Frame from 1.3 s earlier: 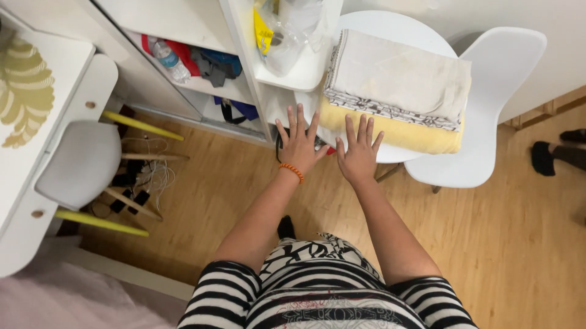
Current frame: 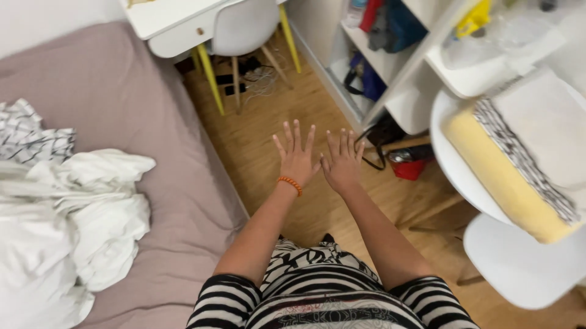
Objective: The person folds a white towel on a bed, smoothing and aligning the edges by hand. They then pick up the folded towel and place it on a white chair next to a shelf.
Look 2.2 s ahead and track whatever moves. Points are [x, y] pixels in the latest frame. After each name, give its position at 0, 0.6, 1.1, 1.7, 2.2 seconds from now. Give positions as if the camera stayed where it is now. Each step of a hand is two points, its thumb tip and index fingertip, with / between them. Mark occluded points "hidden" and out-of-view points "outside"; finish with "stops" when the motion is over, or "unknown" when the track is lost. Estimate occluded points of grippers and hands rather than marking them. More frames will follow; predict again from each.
left hand: [322, 160]/[312, 126] [230, 161]/[199, 135] [206, 157]/[168, 140] [207, 131]/[166, 125] [171, 132]/[124, 133]
right hand: [321, 156]/[329, 132] [230, 157]/[226, 132] [202, 152]/[189, 132] [204, 127]/[185, 115] [168, 128]/[145, 118]

